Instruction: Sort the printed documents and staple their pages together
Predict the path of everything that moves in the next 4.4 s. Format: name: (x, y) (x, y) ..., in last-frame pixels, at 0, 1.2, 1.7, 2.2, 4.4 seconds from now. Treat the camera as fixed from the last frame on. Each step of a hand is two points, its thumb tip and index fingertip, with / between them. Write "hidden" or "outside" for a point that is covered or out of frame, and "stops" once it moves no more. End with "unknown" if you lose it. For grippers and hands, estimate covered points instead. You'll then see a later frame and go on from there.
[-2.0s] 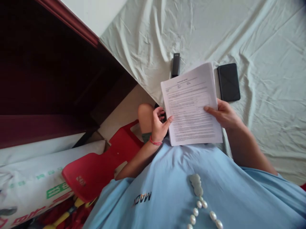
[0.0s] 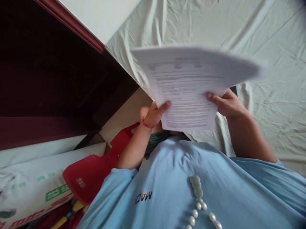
stack of printed paper sheets: (189, 88) (188, 110) (193, 114) (192, 116) hidden
left hand: (169, 100)/(170, 94) (171, 102)/(178, 105) (177, 104)/(184, 110) (173, 88)/(174, 98) unknown
right hand: (205, 95)/(203, 93) (215, 92)/(216, 81) (176, 78)/(177, 83) (177, 81)/(178, 88) (159, 67)/(159, 63)

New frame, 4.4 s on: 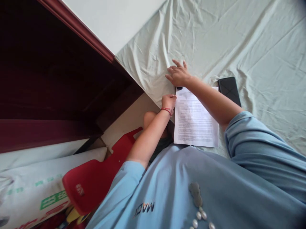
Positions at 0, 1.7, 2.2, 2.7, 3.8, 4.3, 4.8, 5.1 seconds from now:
stack of printed paper sheets: hidden (189, 118) (186, 107) (186, 110) (195, 101) (198, 101) (195, 102) (193, 102)

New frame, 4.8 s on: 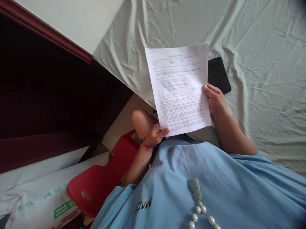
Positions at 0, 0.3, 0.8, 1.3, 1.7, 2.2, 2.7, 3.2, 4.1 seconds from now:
stack of printed paper sheets: (181, 90) (179, 91) (179, 91) (176, 94) (173, 98) (174, 97) (177, 103) (181, 108) (181, 108)
left hand: (168, 129)/(166, 138) (168, 129)/(166, 138) (163, 120)/(166, 112) (166, 110)/(168, 108) (164, 109)/(166, 107) (157, 109)/(162, 114) (161, 112)/(165, 115) (169, 117)/(167, 124) (168, 120)/(165, 126)
right hand: (202, 86)/(200, 89) (200, 87)/(200, 90) (200, 88)/(199, 92) (196, 90)/(196, 95) (193, 90)/(195, 97) (190, 96)/(194, 99) (196, 103)/(199, 106) (200, 105)/(204, 108) (205, 108)/(208, 110)

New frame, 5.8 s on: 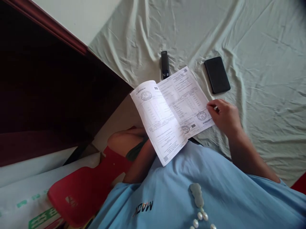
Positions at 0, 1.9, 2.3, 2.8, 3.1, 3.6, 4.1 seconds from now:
stack of printed paper sheets: (177, 114) (183, 108) (181, 107) (182, 106) (180, 107) (174, 100) (180, 98)
right hand: (208, 107)/(205, 108) (203, 107)/(206, 111) (189, 107)/(186, 104) (196, 98)/(200, 97) (195, 100)/(201, 104) (190, 100)/(191, 102) (190, 103)/(189, 101)

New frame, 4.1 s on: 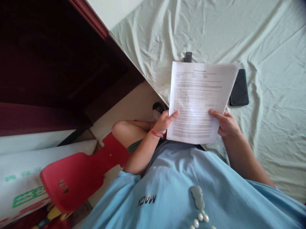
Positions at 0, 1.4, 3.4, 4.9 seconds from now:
stack of printed paper sheets: (197, 104) (179, 115) (202, 113) hidden
left hand: (176, 108)/(183, 110) (168, 117)/(173, 119) unknown
right hand: (207, 111)/(205, 108) (219, 133)/(218, 122) (213, 106)/(213, 109) unknown

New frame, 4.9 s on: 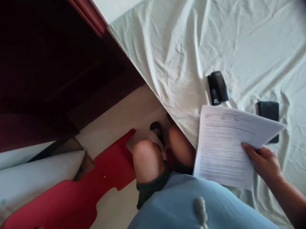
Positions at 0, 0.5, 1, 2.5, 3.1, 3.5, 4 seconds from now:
stack of printed paper sheets: hidden (226, 143) (223, 142) (225, 155) (228, 163) (228, 163) (224, 163)

